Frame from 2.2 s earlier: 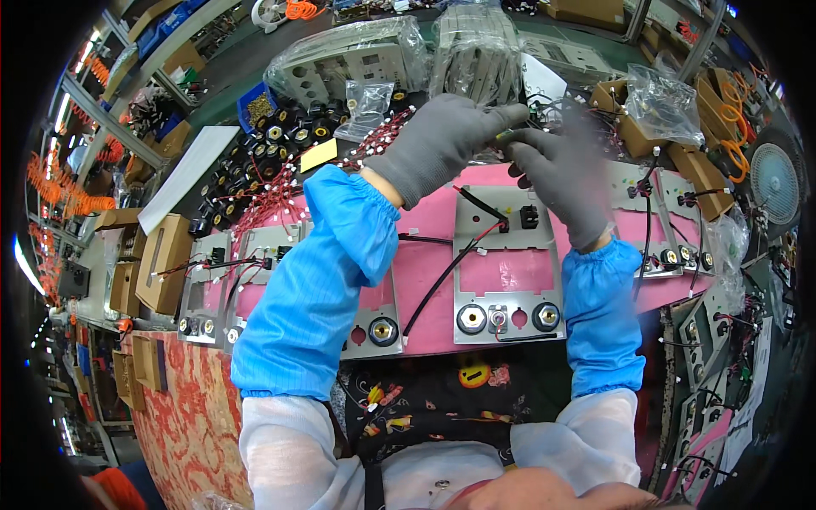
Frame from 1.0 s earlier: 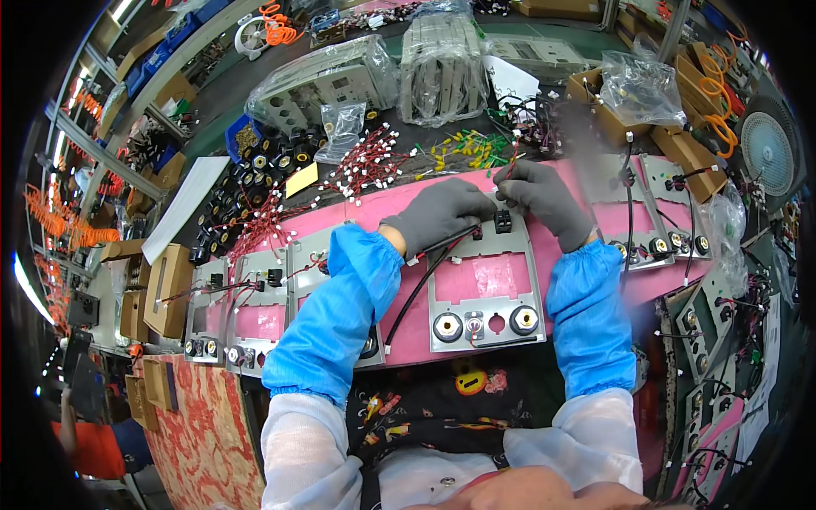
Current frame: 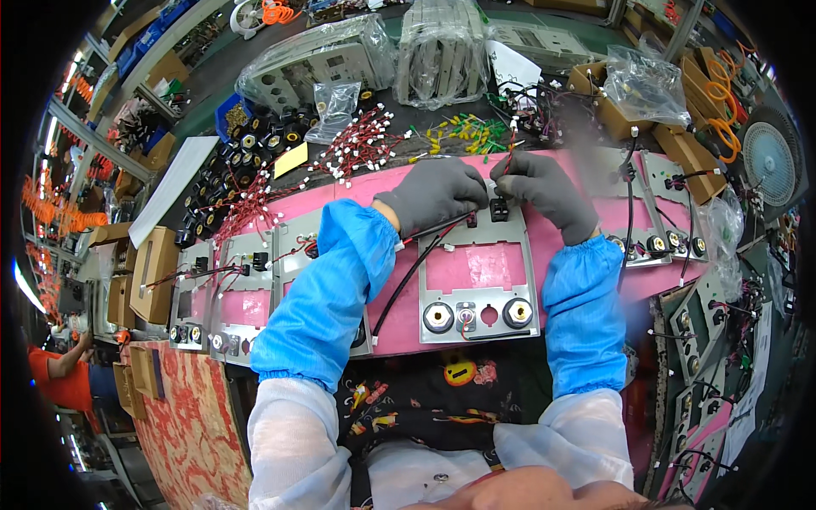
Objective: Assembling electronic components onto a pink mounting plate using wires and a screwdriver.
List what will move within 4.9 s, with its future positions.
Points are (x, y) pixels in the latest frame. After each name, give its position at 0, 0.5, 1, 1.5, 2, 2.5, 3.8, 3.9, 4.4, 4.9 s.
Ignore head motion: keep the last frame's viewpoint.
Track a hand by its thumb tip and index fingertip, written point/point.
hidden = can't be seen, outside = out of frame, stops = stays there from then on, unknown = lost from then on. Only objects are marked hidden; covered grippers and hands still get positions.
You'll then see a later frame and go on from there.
thin red-black wire with white connectors: (511, 150) (505, 159) (497, 154) (497, 156) (497, 156) (496, 154) (487, 159) (484, 158) (484, 158) (490, 158)

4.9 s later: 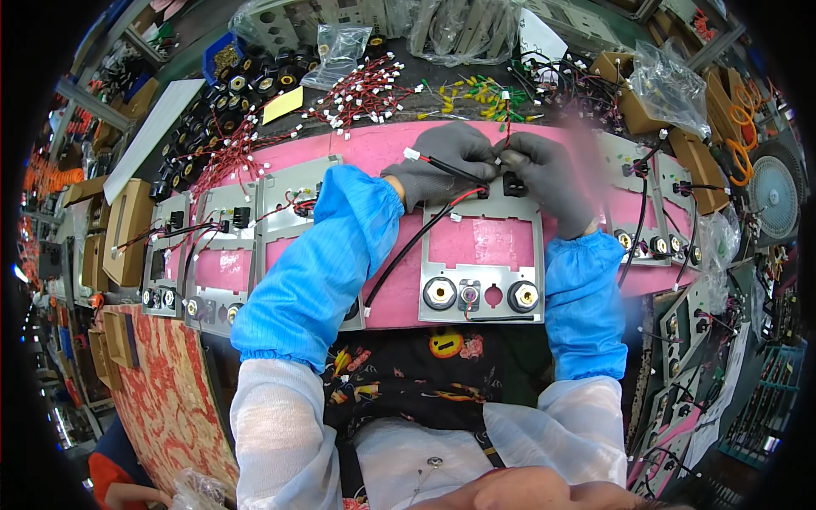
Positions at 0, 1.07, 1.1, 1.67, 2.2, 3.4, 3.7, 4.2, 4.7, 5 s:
thin red-black wire with white connectors: (507, 126) (490, 139) (491, 138) (503, 170) (502, 164) (497, 167) (491, 159) (488, 168) stops
left hand: (488, 176)/(486, 167) (485, 182)/(486, 168) (485, 182)/(486, 168) (490, 180)/(493, 167) (491, 181)/(489, 170) (493, 168)/(487, 162) (494, 165)/(489, 158) (474, 62)/(478, 59) (246, 94)/(243, 89) (268, 147)/(273, 135)
right hand: (504, 157)/(500, 154) (498, 175)/(503, 167) (498, 175)/(503, 167) (514, 189)/(507, 182) (509, 169)/(509, 165) (510, 173)/(510, 169) (508, 173)/(506, 160) (510, 176)/(500, 169) (515, 177)/(502, 172) (527, 152)/(518, 142)

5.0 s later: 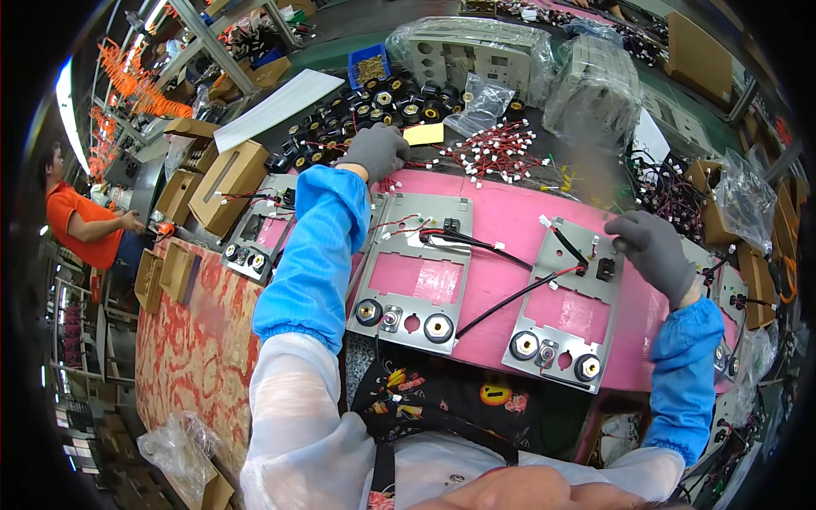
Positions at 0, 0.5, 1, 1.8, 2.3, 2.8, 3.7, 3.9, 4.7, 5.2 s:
thin red-black wire with white connectors: (411, 163) (351, 96) (544, 147) (612, 208) (617, 219) (612, 222) (612, 225) (611, 226) (625, 236) (609, 250)
left hand: (396, 167)/(403, 157) (337, 83)/(345, 79) (516, 130)/(528, 129) (556, 228)/(572, 210) (569, 256)/(574, 246) (575, 256)/(580, 248) stops
right hand: (620, 243)/(616, 232) (620, 225)/(616, 213) (607, 181)/(599, 168) (600, 222)/(597, 222) (603, 233)/(597, 226) (603, 229)/(595, 224) (601, 235)/(595, 230) (599, 236)/(595, 232) (599, 241)/(597, 236) (595, 247)/(594, 241)

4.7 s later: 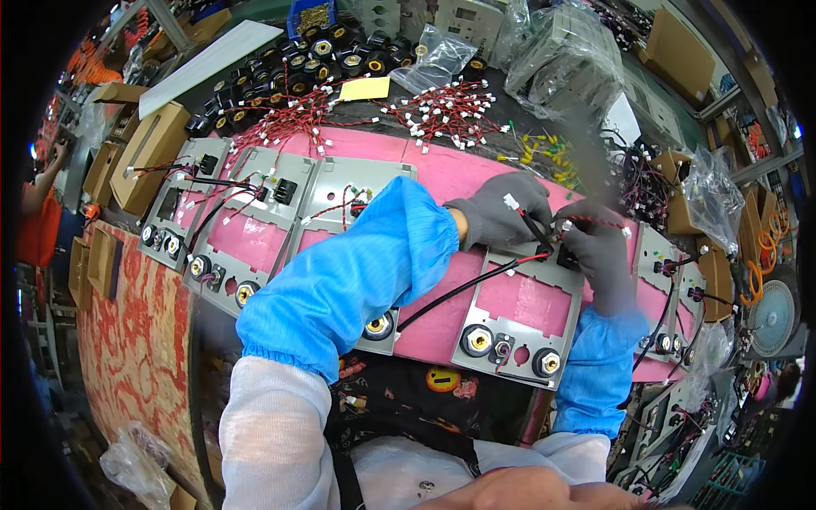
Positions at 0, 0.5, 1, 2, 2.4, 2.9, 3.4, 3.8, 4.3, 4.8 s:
thin red-black wire with white connectors: (593, 221) (574, 234) (584, 235) (555, 258) (554, 268) (547, 269) (541, 263) (521, 253) stops
left hand: (537, 233)/(537, 227) (539, 233)/(535, 225) (533, 239)/(535, 227) (535, 239)/(537, 230) (535, 240)/(538, 228) (533, 240)/(536, 229) (542, 231)/(535, 221) (530, 223)/(538, 213) (538, 207)/(554, 198) (310, 126)/(345, 94)
right hand: (563, 223)/(560, 217) (558, 230)/(556, 222) (550, 233)/(549, 203) (562, 257)/(555, 241) (554, 232)/(556, 230) (553, 234)/(555, 235) (550, 240)/(555, 237) (543, 237)/(544, 229) (541, 235)/(542, 231) (537, 233)/(538, 228)

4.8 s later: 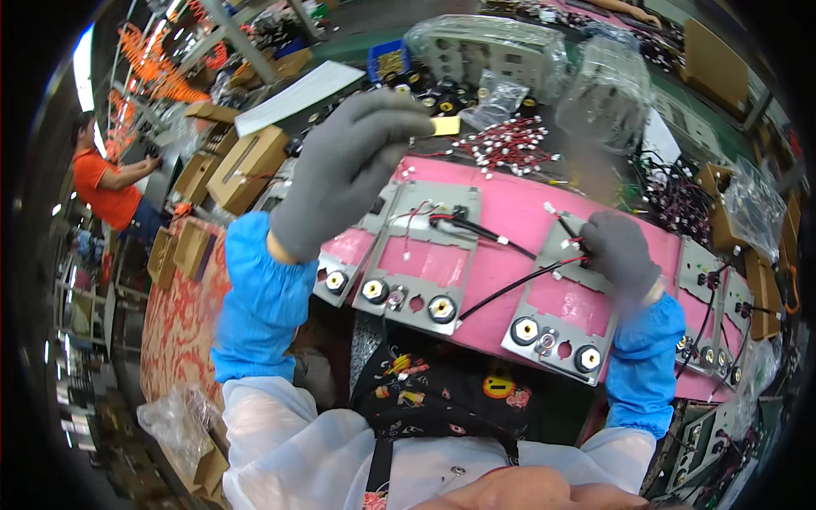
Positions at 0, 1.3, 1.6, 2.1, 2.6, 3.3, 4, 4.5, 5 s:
gray metal panel with sockets and cables: (567, 301) (531, 275) (531, 282) (531, 270) (527, 273) (473, 266) (488, 287) (522, 335) (483, 278)
gray metal panel with sockets and cables: (422, 259) (429, 255) (426, 246) (426, 246) (426, 246) (395, 242) (397, 249) stops
gray metal panel with sockets and cables: (354, 242) (354, 242) (354, 242) (359, 227) (358, 229) (328, 225) (312, 250) (310, 256) (313, 249)
left hand: (407, 144)/(429, 125) (392, 328)/(426, 285) (360, 312)/(365, 254) (316, 223)/(307, 224) (317, 226)/(307, 223) (290, 212)/(286, 211) (275, 225)/(274, 220) (272, 232)/(270, 221) (275, 225)/(273, 218)
right hand: (589, 247)/(589, 242) (574, 294)/(572, 272) (576, 304)/(576, 279) (572, 294)/(573, 279) (573, 292)/(571, 277) (527, 278)/(529, 264) (546, 305)/(549, 277) (580, 354)/(578, 325) (544, 298)/(548, 271)

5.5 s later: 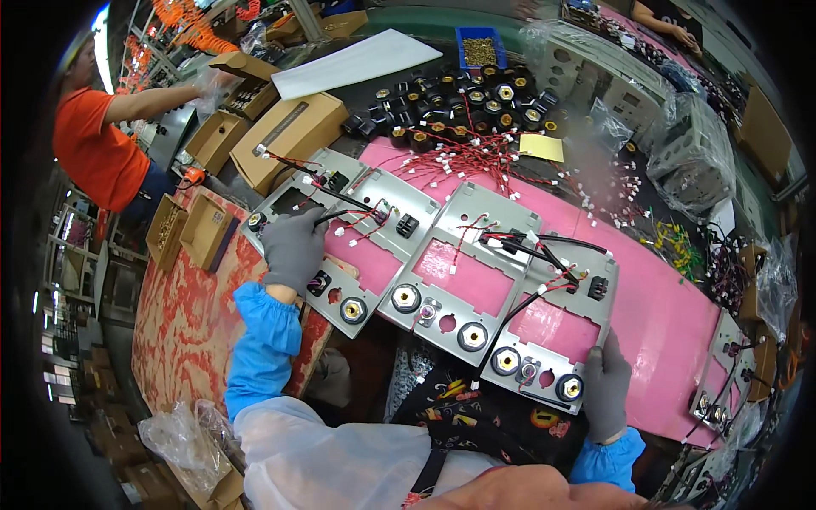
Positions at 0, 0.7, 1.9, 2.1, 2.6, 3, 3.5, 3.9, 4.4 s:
gray metal panel with sockets and cables: (556, 328) (517, 301) (538, 305) stops
gray metal panel with sockets and cables: (464, 274) (425, 253) (486, 283) stops
gray metal panel with sockets and cables: (363, 256) (348, 216) hidden hidden hidden (362, 220) stops
gray metal panel with sockets and cables: (719, 376) (719, 376) (712, 368) (695, 360) (620, 330) (632, 343) stops
thin red-black wire with white connectors: hidden hidden hidden hidden hidden hidden (622, 174) (670, 240) (692, 268)
left hand: (324, 222)/(320, 211) (313, 195)/(311, 190) (563, 314)/(611, 295) (639, 352)/(672, 351) (611, 230)/(631, 210) (621, 205)/(618, 194) (631, 157)/(622, 165) (671, 228)/(657, 234) (675, 272)/(668, 270)
right hand: (598, 350)/(605, 324) (566, 322)/(573, 296) (690, 402)/(702, 382) (668, 384)/(680, 371) (577, 379)/(590, 355) (688, 282)/(687, 270) (672, 262)/(669, 250) (676, 264)/(667, 249) (688, 263)/(682, 251)

